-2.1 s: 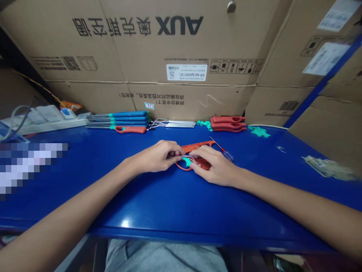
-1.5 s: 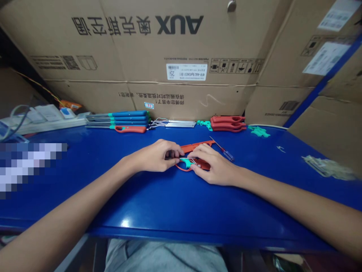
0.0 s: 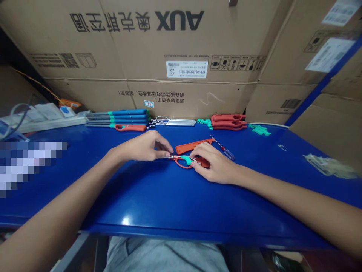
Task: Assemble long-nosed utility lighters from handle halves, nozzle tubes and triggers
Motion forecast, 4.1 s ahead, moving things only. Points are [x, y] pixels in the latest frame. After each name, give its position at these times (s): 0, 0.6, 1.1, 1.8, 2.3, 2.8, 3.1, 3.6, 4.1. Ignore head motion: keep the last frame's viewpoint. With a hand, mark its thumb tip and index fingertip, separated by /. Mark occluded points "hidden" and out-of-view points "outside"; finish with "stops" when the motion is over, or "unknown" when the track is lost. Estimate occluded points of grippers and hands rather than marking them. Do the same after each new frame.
left hand: [170, 156]/[173, 156] [167, 158]/[170, 157] [167, 160]/[169, 158] [171, 161]/[169, 160] [181, 166]/[180, 155] [185, 165]/[182, 159] [184, 164]/[183, 159] [180, 157]/[180, 158] [180, 158]/[181, 159]

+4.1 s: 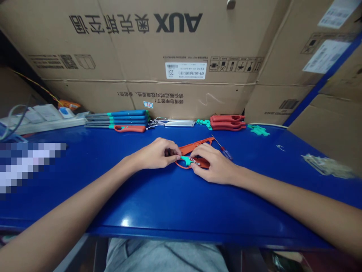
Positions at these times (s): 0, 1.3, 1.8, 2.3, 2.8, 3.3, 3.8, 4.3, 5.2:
silver nozzle tube with wires: hidden [133, 156] [134, 155] [135, 154] [136, 154] [137, 150] [153, 153] [167, 155] [164, 152]
left hand: [180, 158]/[181, 159] [187, 171]/[181, 160] [186, 170]/[184, 159] [187, 169]/[186, 160] [190, 170]/[188, 158] [188, 167]/[187, 156] [182, 159]/[185, 156] [171, 162]/[174, 156] [176, 158]/[176, 156]

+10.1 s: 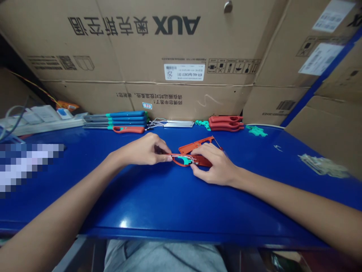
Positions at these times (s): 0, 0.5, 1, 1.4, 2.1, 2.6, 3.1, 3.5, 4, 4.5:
silver nozzle tube with wires: hidden hidden hidden hidden hidden hidden hidden [124, 162] [129, 157] [134, 153]
left hand: [173, 160]/[172, 161] [173, 160]/[174, 161] [173, 163]/[177, 159] [173, 162]/[181, 167] [172, 163]/[182, 165] [184, 165]/[182, 164] [184, 165]/[182, 164] [185, 166]/[182, 163] [185, 164]/[182, 164] [183, 162]/[183, 165]
right hand: [194, 164]/[191, 158] [193, 165]/[190, 162] [192, 169]/[189, 165] [192, 170]/[189, 165] [193, 170]/[190, 166] [192, 169]/[190, 166] [192, 169]/[189, 166] [191, 170]/[188, 165] [283, 138]/[284, 139] [300, 153]/[292, 150]

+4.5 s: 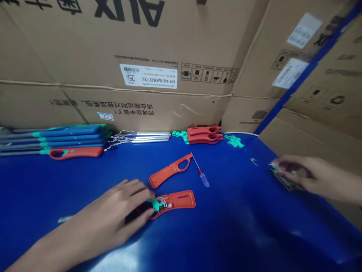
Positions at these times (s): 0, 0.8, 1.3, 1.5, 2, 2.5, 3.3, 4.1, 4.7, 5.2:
orange handle half with green trigger: [169, 202] [168, 203] [170, 204] [171, 205] [171, 211] [176, 223] [181, 224] [181, 227] stops
silver nozzle tube with wires: [65, 219] [64, 224] [70, 227] [70, 229] [72, 224] [57, 246] [65, 252] [68, 251] [68, 251] [68, 254]
clear gas tank with white valve: [281, 168] [206, 180] [203, 195] [200, 197] [193, 203] [186, 196] [191, 219] stops
left hand: [152, 207]/[155, 207] [150, 210]/[157, 206] [162, 221]/[163, 201] [162, 220]/[162, 202] [159, 226]/[163, 209] [164, 243]/[166, 223] [168, 219]/[171, 218] [170, 221]/[174, 225] [173, 218]/[175, 222] [176, 218]/[178, 220]
right hand: [274, 173]/[267, 168] [207, 173]/[199, 169] [199, 192]/[193, 187] [193, 195]/[189, 191] [195, 210]/[184, 202] [187, 205]/[177, 195] [193, 225]/[183, 221] [192, 225]/[184, 225] [190, 224]/[183, 221] [192, 222]/[183, 219]

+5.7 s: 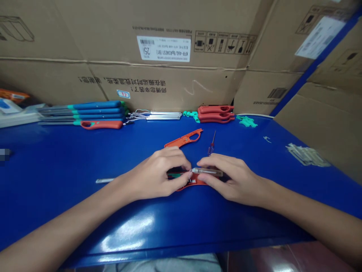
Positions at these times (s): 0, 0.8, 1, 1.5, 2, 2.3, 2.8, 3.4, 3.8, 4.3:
clear gas tank with white valve: [207, 172] [205, 170] [203, 171] [202, 173] [201, 172] [201, 171] [199, 172] [200, 173] [199, 173] [196, 173]
left hand: [191, 174]/[192, 176] [191, 175]/[191, 178] [191, 179]/[191, 177] [183, 176]/[187, 177] [184, 175]/[187, 177] stops
right hand: [202, 177]/[198, 170] [203, 175]/[198, 171] [202, 175]/[197, 171] [203, 177]/[195, 174] [203, 176]/[196, 174] [202, 177]/[195, 174] [202, 177]/[194, 174] [202, 177]/[194, 175] [200, 176]/[191, 173] [200, 174]/[188, 174]

